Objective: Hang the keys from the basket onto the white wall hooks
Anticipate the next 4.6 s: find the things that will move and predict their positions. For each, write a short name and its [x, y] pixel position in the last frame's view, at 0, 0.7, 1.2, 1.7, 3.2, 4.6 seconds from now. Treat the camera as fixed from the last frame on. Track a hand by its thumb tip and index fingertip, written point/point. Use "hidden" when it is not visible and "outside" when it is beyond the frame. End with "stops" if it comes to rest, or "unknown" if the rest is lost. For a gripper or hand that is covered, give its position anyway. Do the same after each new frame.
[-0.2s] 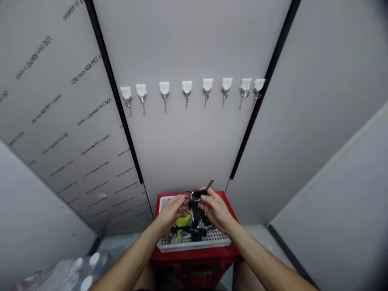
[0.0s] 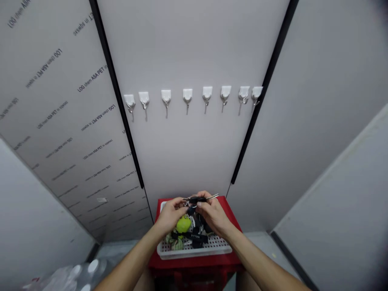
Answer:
black keys with silver clip: [195, 203] [169, 176] [135, 130] [135, 134] stops
left hand: [190, 208]/[191, 203] [163, 158]/[164, 153] [126, 118]/[127, 111] [152, 168]/[155, 158] [185, 207]/[184, 200] [188, 216]/[191, 209]
right hand: [198, 203]/[198, 198] [165, 164]/[162, 168] [129, 114]/[128, 117] [157, 157]/[152, 154] [191, 214]/[188, 204] [184, 202]/[184, 205]

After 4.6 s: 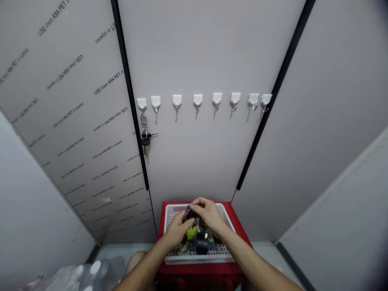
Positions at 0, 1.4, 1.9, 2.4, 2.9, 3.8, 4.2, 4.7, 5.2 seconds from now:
bunch of black-headed keys: [190, 214] [157, 124] stops
black keys on linked rings: hidden hidden [204, 226] [202, 223] [196, 215] [191, 217] [194, 217] [179, 190] [172, 117]
left hand: [195, 220]/[198, 214] [167, 155]/[167, 153] [201, 232]/[204, 225] [200, 226]/[202, 225] [194, 212]/[194, 216] [197, 220]/[197, 212] [198, 221]/[200, 216] [182, 190]/[183, 188] [174, 117]/[176, 119]
right hand: [191, 206]/[191, 209] [170, 145]/[165, 142] [212, 231]/[205, 222] [206, 223]/[205, 224] [203, 218]/[201, 215] [197, 215]/[198, 222] [198, 211]/[198, 218] [184, 179]/[183, 183] [179, 108]/[176, 107]

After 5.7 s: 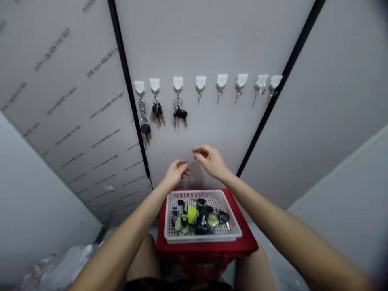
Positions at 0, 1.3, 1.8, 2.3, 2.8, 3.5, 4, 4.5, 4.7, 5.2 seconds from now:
small set of black keys: hidden [197, 203] [193, 199] [195, 200] [198, 187] [198, 103] [198, 113] stops
left hand: [187, 166]/[189, 165] [201, 209]/[204, 205] [198, 202]/[199, 197] [196, 206]/[200, 200] [202, 195]/[202, 185] [199, 109]/[200, 115] [198, 160]/[199, 157] [207, 221]/[208, 215] [205, 221]/[208, 216] [211, 211]/[212, 204]
right hand: [197, 156]/[192, 153] [205, 196]/[202, 191] [199, 197]/[197, 201] [201, 196]/[200, 198] [203, 181]/[203, 181] [207, 91]/[204, 88] [211, 135]/[206, 131] [219, 219]/[216, 218] [218, 217]/[211, 217] [208, 197]/[205, 194]

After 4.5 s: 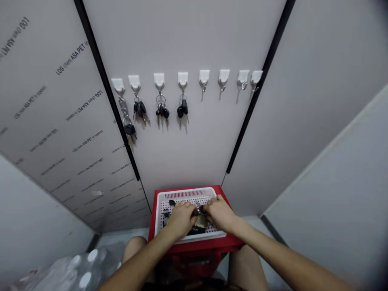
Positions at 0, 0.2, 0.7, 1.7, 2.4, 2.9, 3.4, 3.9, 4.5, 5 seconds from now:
keys with brass ornament: [201, 218] [201, 219] [196, 213] [187, 201] [191, 205] [191, 192] [203, 116] [204, 115] [199, 115] [199, 115]
left hand: [196, 219]/[198, 213] [194, 218]/[198, 213] [199, 209]/[201, 201] [193, 199]/[191, 200] [196, 204]/[196, 205] [191, 191]/[194, 190] [203, 107]/[203, 109] [200, 127]/[198, 121] [185, 229]/[188, 218] [197, 231]/[196, 219]
right hand: [208, 216]/[206, 215] [207, 213]/[201, 214] [196, 195]/[192, 192] [199, 199]/[192, 194] [199, 207]/[189, 196] [198, 181]/[199, 182] [208, 89]/[211, 88] [209, 98]/[208, 93] [192, 229]/[189, 219] [212, 215]/[209, 216]

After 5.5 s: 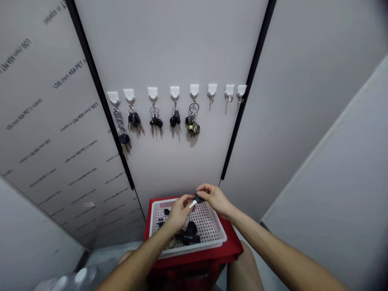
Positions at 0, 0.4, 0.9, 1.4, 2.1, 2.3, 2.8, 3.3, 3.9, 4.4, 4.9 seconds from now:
pair of black-headed keys: [197, 200] [194, 202] [206, 206] [201, 216] [231, 146] [235, 113] [226, 111] stops
keys with black fob: [192, 229] [192, 229] [192, 229] [192, 229] [192, 229] [192, 229] [192, 229] [192, 229] [190, 230] [195, 201] [193, 193]
left hand: [195, 203]/[196, 199] [193, 201]/[197, 198] [204, 202]/[208, 195] [196, 218]/[197, 214] [217, 163]/[214, 146] [223, 134]/[222, 119] [219, 134]/[218, 125] [182, 212]/[187, 207] [179, 218]/[183, 214] [190, 209]/[193, 195] [191, 191]/[194, 196]
right hand: [196, 193]/[197, 192] [195, 196]/[195, 193] [211, 206]/[212, 208] [204, 228]/[205, 221] [234, 137]/[235, 142] [240, 100]/[238, 105] [233, 100]/[228, 105] [196, 224]/[191, 215] [193, 240]/[186, 232] [196, 198]/[194, 196] [196, 190]/[195, 185]

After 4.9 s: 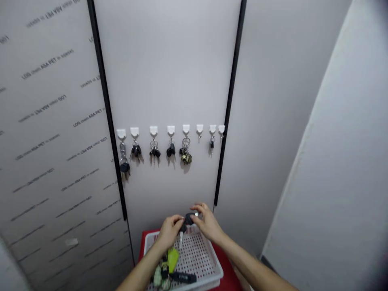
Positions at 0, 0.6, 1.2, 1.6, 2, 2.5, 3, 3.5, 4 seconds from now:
keys with black fob: [187, 221] [217, 159] [200, 146] stops
keychain with lime tag and black strap: [170, 266] [170, 266] [170, 266] [170, 266] [169, 265] [178, 255] [194, 250] [197, 249] [222, 203]
left hand: [185, 219]/[188, 224] [215, 165]/[218, 157] [203, 155]/[200, 143] [177, 232]/[182, 223] [161, 262]/[169, 251] [178, 247]/[180, 251] [182, 252]/[186, 249] [192, 225]/[196, 219] [225, 192]/[227, 190]
right hand: [190, 217]/[189, 212] [221, 152]/[221, 154] [205, 138]/[201, 137] [194, 224]/[188, 221] [174, 277]/[172, 255] [184, 232]/[185, 236] [201, 222]/[203, 228] [193, 229]/[191, 231] [221, 172]/[220, 182]

